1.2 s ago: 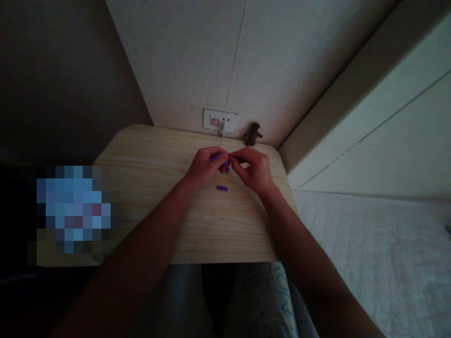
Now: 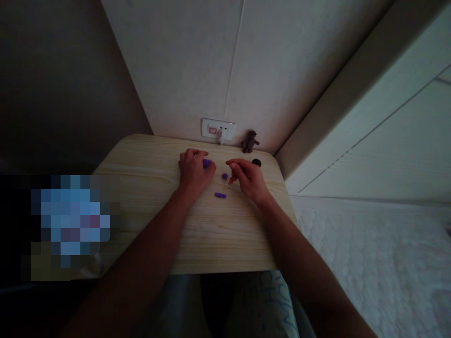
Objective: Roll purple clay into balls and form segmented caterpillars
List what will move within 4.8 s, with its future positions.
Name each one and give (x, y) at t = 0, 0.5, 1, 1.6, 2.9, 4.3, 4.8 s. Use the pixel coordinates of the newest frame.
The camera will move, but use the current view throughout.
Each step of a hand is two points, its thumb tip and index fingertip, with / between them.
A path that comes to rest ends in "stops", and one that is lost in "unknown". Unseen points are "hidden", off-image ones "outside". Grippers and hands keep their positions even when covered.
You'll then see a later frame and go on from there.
large purple clay lump: (206, 163) (207, 163) (200, 165) (200, 165) (205, 163) (219, 167) (215, 164)
small purple clay piece: (233, 166) (234, 165) hidden hidden (238, 167) (202, 196) (202, 196)
left hand: (211, 163)/(209, 155) (214, 161)/(217, 157) (228, 178)/(228, 169) (225, 178)/(227, 174) (209, 166)/(201, 153) (227, 168)/(228, 170) (222, 165)/(223, 167)
right hand: (230, 164)/(226, 166) (233, 163)/(237, 164) (241, 159)/(234, 158) (231, 174)/(230, 169) (236, 166)/(233, 163) (224, 169)/(229, 172) (221, 170)/(223, 166)

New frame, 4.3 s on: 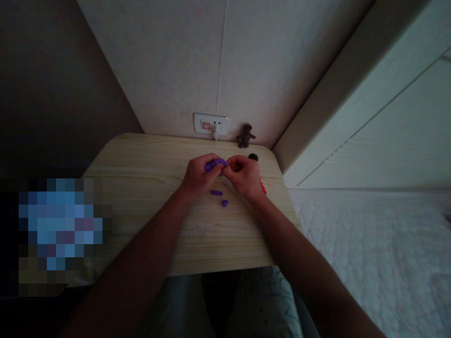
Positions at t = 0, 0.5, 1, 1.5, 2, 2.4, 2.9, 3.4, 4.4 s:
large purple clay lump: (214, 164) (209, 161) (208, 161) (184, 150) (187, 154) (192, 158) (180, 161) stops
small purple clay piece: (225, 203) (225, 203) (225, 203) (225, 203) (225, 186) (225, 174) (225, 159) stops
left hand: (222, 165)/(224, 167) (216, 162)/(218, 164) (216, 161)/(217, 164) (190, 151)/(189, 146) (191, 155)/(191, 149) (195, 158)/(196, 152) (211, 157)/(212, 150) (227, 161)/(226, 157) (218, 152)/(215, 155)
right hand: (219, 166)/(224, 168) (215, 167)/(217, 163) (219, 167)/(219, 164) (203, 188)/(194, 188) (200, 202)/(198, 206) (217, 178)/(209, 174) (222, 162)/(224, 154) (225, 161)/(229, 153) (223, 162)/(225, 158)

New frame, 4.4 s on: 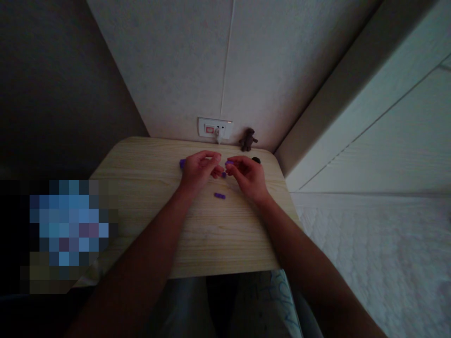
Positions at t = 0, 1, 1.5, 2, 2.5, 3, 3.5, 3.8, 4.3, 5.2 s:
large purple clay lump: (184, 164) (215, 161) (220, 160) (218, 168) (217, 172) (221, 170) (206, 157) (200, 155) (195, 153) (201, 164)
small purple clay piece: (230, 161) (244, 158) (243, 160) hidden hidden hidden hidden hidden hidden (237, 164)
left hand: (221, 155)/(218, 158) (222, 162)/(223, 157) (223, 159)/(224, 161) (222, 160)/(221, 172) (221, 162)/(222, 174) (223, 165)/(223, 174) (203, 155)/(206, 162) (195, 153)/(200, 161) (196, 156)/(195, 154) (196, 154)/(197, 147)
right hand: (227, 165)/(228, 161) (244, 151)/(241, 154) (243, 154)/(242, 157) (228, 166)/(221, 159) (226, 172)/(221, 170) (229, 165)/(228, 165) (244, 160)/(249, 167) (239, 159)/(247, 167) (235, 163)/(238, 160) (229, 164)/(234, 164)

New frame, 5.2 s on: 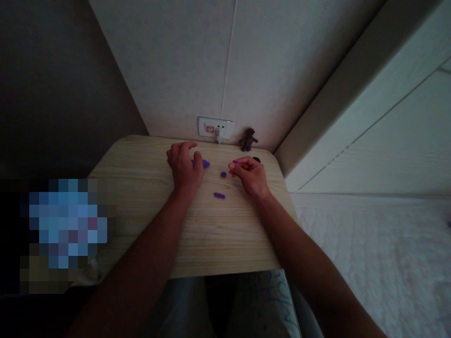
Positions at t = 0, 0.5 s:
left hand: (196, 154)/(197, 146) (203, 164)/(203, 160)
right hand: (230, 164)/(235, 164) (239, 156)/(236, 161)

